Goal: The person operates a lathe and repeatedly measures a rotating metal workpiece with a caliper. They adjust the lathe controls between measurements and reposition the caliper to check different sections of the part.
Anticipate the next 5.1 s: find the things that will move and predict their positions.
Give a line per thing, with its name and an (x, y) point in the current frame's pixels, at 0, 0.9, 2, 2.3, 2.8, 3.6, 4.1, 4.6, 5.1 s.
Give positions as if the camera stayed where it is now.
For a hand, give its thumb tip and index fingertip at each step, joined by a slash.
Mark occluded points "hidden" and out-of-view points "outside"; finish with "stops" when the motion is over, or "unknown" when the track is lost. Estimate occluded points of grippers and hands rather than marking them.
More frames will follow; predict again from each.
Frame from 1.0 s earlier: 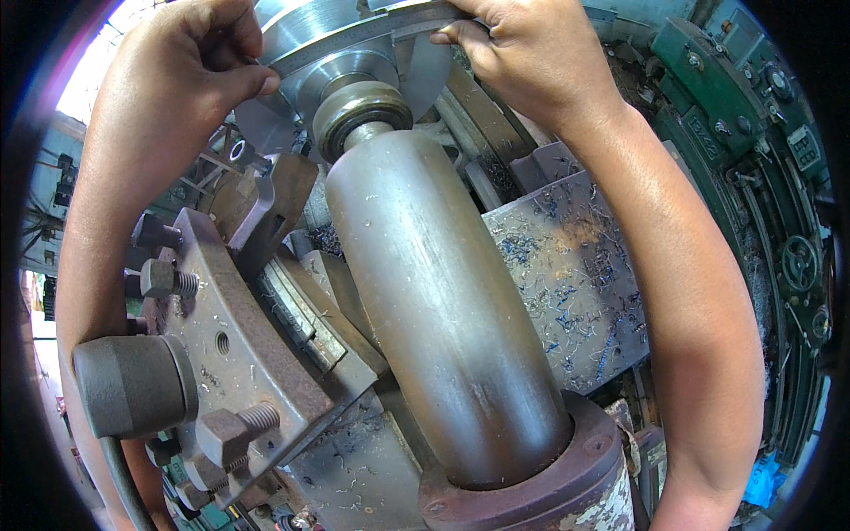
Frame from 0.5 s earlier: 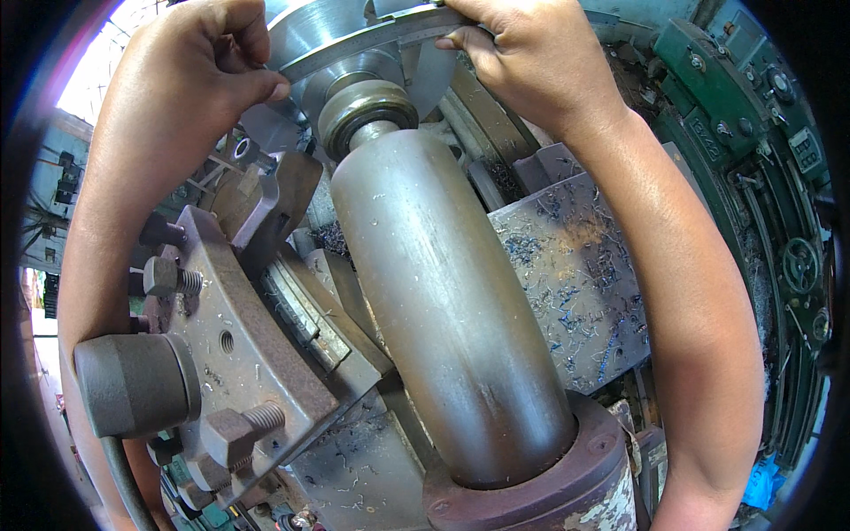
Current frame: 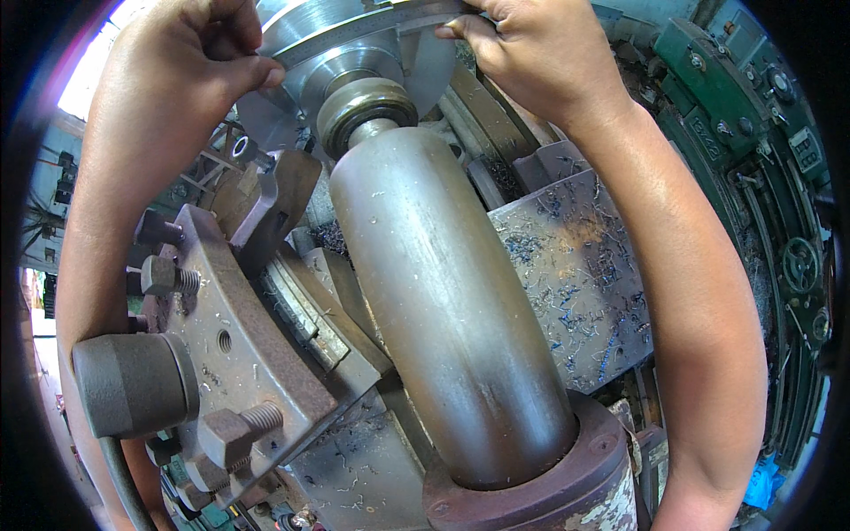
steel vernier caliper: (361, 29) (360, 28) outside outside (337, 521) (326, 522) stops
lathe carriage handwheel: hidden hidden (244, 339) (244, 339) (244, 339) (281, 351) (272, 349) (269, 354) (259, 344)
cross-slide dial with crank: hidden hidden (224, 419) (224, 419) (224, 419) (228, 420) (228, 419) (245, 428) (224, 422)
left hand: (280, 58)/(267, 44) (253, 74)/(242, 58) outside (305, 507)/(305, 506) (300, 511)/(314, 493) (281, 327)/(268, 303) (277, 340)/(263, 304) (285, 344)/(271, 307) (267, 231)/(273, 232)
right hand: (460, 12)/outside (462, 19)/outside outside outside (401, 478)/(430, 484) (252, 429)/(292, 424) (239, 407)/(285, 447) (263, 444)/(299, 433) (239, 431)/(281, 460)

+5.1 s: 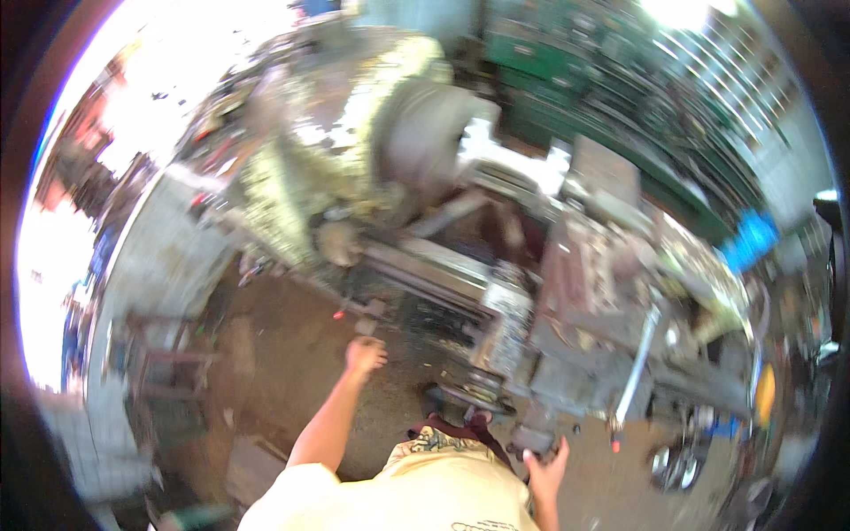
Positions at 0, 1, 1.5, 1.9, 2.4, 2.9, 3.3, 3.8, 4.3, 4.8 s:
steel vernier caliper: (640, 356) (640, 356) (640, 356) (640, 356) (697, 388) (538, 284) (540, 269) (537, 277) (600, 360) (650, 332)
left hand: (381, 344)/(382, 343) (369, 387)/(368, 384) (387, 400)/(383, 400) (378, 394)/(374, 398) (366, 400)/(366, 400) (362, 401)/(364, 401) (361, 408)/(363, 408) (373, 400)/(374, 403) (389, 396)/(388, 398) (460, 419)/(453, 404)
right hand: (526, 455)/(559, 438) (473, 459)/(470, 462) (476, 452)/(481, 453) (627, 415)/(644, 412) (648, 418)/(638, 409) (523, 338)/(524, 318) (529, 314)/(528, 297) (526, 329)/(523, 313) (568, 429)/(585, 404) (632, 377)/(646, 367)

